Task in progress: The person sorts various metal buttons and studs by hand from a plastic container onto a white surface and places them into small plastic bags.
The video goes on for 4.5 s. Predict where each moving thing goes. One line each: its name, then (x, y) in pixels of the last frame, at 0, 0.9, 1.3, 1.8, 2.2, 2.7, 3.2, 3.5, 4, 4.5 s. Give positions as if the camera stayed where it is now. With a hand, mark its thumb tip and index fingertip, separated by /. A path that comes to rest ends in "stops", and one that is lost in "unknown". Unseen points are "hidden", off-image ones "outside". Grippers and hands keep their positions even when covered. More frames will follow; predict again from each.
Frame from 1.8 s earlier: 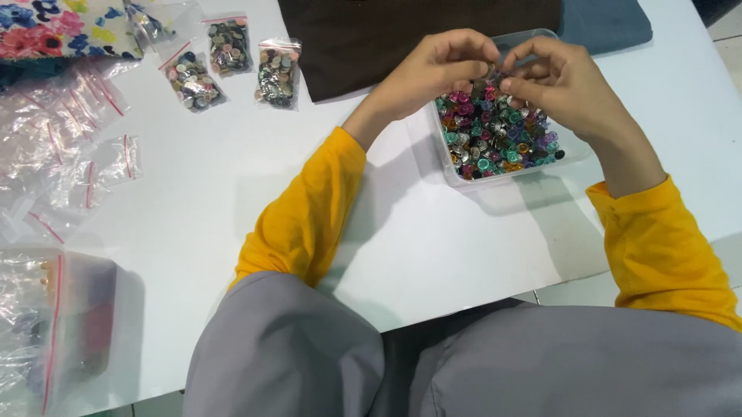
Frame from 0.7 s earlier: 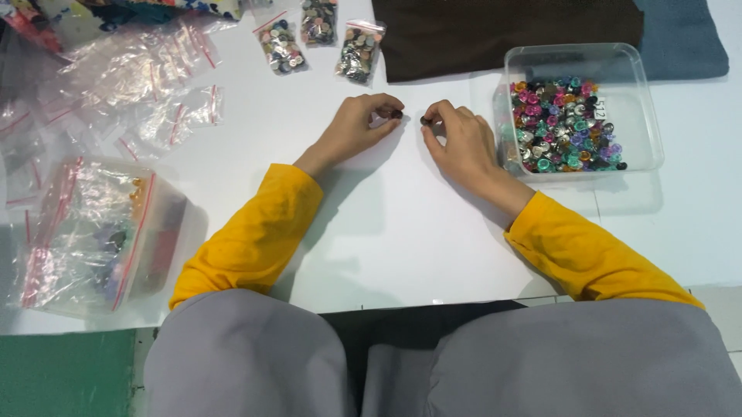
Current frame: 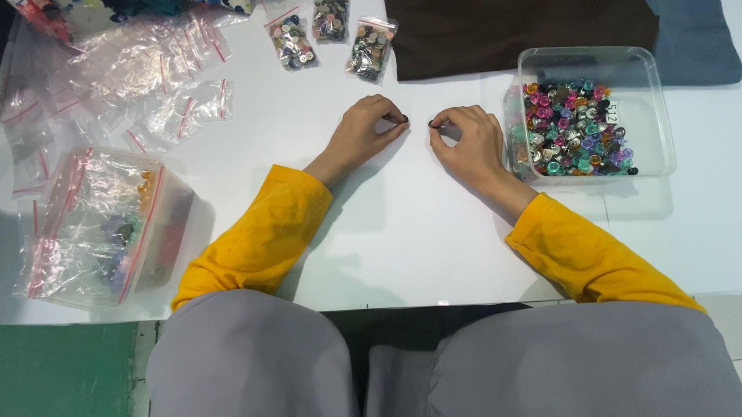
left hand: (403, 125)/(402, 119) (406, 128)/(406, 115) (409, 126)/(408, 111) (546, 116)/(559, 98) (537, 150)/(551, 118) (548, 127)/(554, 117) (588, 81)/(599, 77) (582, 79)/(601, 72) (578, 83)/(601, 69) (597, 86)/(608, 71)
right hand: (433, 130)/(434, 126) (433, 126)/(433, 119) (435, 125)/(434, 117) (574, 116)/(571, 99) (553, 168)/(567, 115) (567, 137)/(568, 116) (605, 107)/(599, 84) (615, 111)/(606, 81) (625, 80)/(608, 74) (632, 76)/(609, 75)

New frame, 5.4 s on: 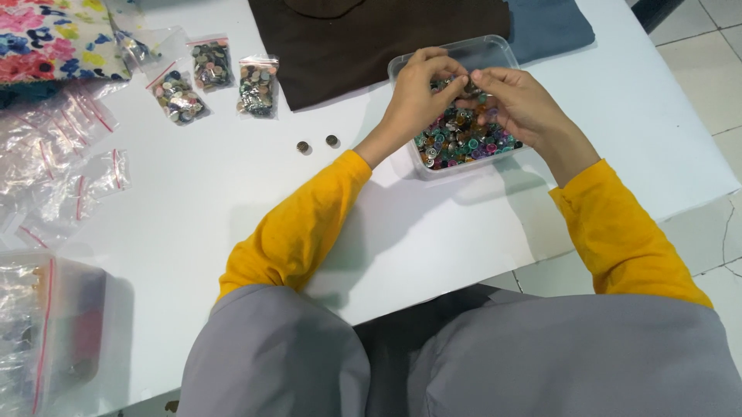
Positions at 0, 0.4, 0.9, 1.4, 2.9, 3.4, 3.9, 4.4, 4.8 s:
round metal button: hidden hidden (434, 65) (228, 139) (229, 172) stops
round metal button: hidden (469, 82) (463, 49) (273, 132) (263, 159) stops
left hand: (465, 80)/(467, 77) (461, 74)/(459, 82) (431, 63)/(416, 56) (233, 136)/(224, 131) (226, 160)/(230, 163) (234, 186)/(225, 168) (225, 170)/(227, 166) (230, 169)/(227, 164) (227, 170)/(219, 160)
right hand: (471, 74)/(461, 87) (472, 70)/(456, 75) (465, 41)/(461, 44) (276, 130)/(276, 126) (263, 152)/(266, 154) (264, 164)/(262, 153) (265, 160)/(267, 155) (266, 159)/(268, 155) (262, 157)/(266, 148)

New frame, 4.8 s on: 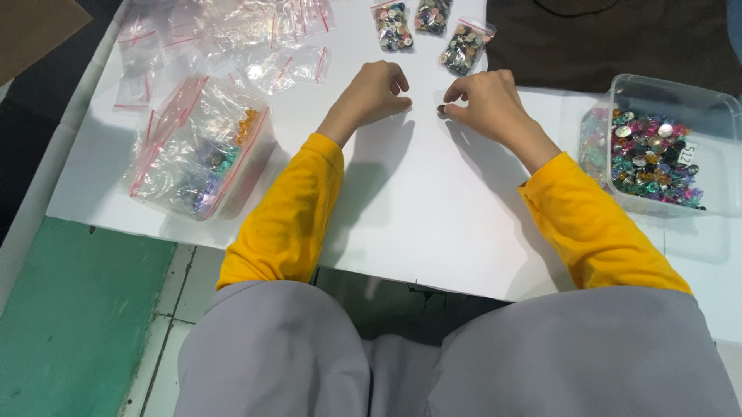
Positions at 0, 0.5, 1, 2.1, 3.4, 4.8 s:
round metal button: hidden hidden hidden hidden (695, 111) (475, 134)
left hand: (408, 104)/(404, 92) (571, 101)/(576, 85) (626, 174)/(647, 156) (673, 144)/(668, 135) (692, 121)/(694, 113) (473, 132)/(468, 127)
right hand: (443, 107)/(448, 101) (578, 97)/(588, 96) (662, 191)/(656, 164) (673, 132)/(674, 130) (644, 156)/(646, 152) (517, 144)/(526, 137)

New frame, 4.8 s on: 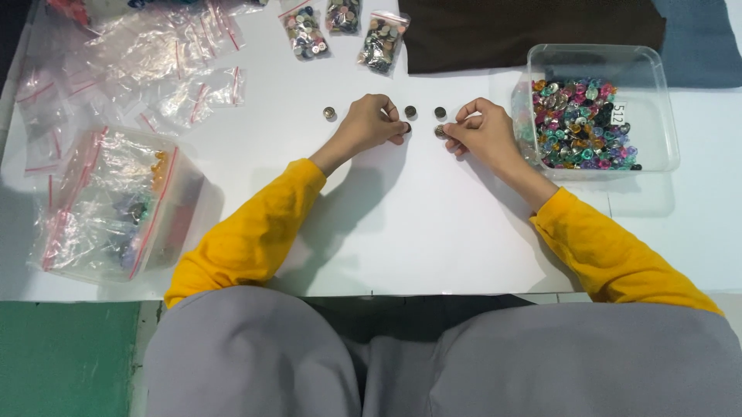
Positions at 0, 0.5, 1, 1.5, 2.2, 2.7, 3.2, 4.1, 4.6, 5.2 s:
left hand: (403, 126)/(398, 121) (409, 127)/(403, 122) (409, 125)/(404, 120) (433, 91)/(426, 87) (571, 120)/(578, 102) (533, 121)/(578, 105) (539, 112)/(567, 103) (571, 122)/(565, 109) (572, 102)/(572, 96) (577, 110)/(590, 101)
right hand: (447, 130)/(455, 122) (446, 128)/(452, 124) (442, 128)/(449, 126) (449, 111)/(458, 112) (569, 123)/(577, 103) (580, 131)/(571, 108) (589, 110)/(589, 102) (591, 111)/(579, 100) (593, 111)/(586, 108) (599, 105)/(598, 96)

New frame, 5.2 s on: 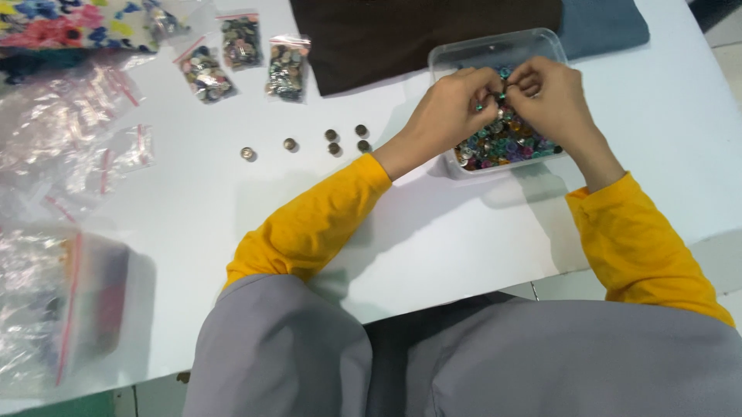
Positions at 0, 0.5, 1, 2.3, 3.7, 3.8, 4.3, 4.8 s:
round metal button: (496, 97) (303, 124) (251, 169) (243, 168) stops
round metal button: (506, 93) (343, 134) (295, 157) stops
left hand: (487, 106)/(496, 96) (303, 124)/(305, 118) (245, 169)/(247, 161) (473, 113)/(466, 98) (493, 95)/(493, 104) (496, 95)/(494, 104) (503, 103)/(492, 104) (492, 99)/(493, 74)
right hand: (513, 92)/(510, 84) (349, 127)/(338, 129) (296, 150)/(291, 138) (484, 106)/(483, 85) (511, 106)/(498, 96) (513, 108)/(498, 94) (507, 97)/(505, 97) (500, 119)/(506, 102)

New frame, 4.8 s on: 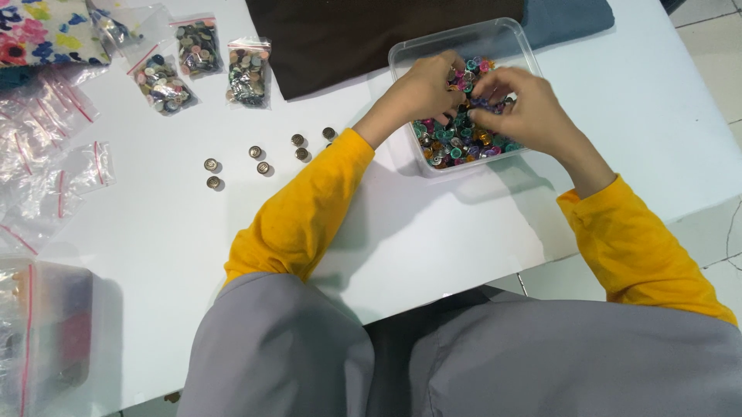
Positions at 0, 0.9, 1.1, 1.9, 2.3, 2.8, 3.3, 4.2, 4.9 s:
left hand: (463, 96)/(463, 70) (441, 120)/(454, 120) (438, 115)/(448, 117) (455, 145)/(461, 135) (460, 123)/(465, 131) (450, 123)/(449, 104) (434, 114)/(447, 109) (434, 125)/(444, 113) (439, 123)/(439, 122)
right hand: (472, 116)/(477, 99) (480, 117)/(470, 93) (468, 135)/(461, 122) (476, 114)/(473, 108) (477, 109)/(470, 108) (474, 107)/(473, 105) (488, 114)/(472, 114) (471, 127)/(464, 119) (456, 144)/(465, 124)

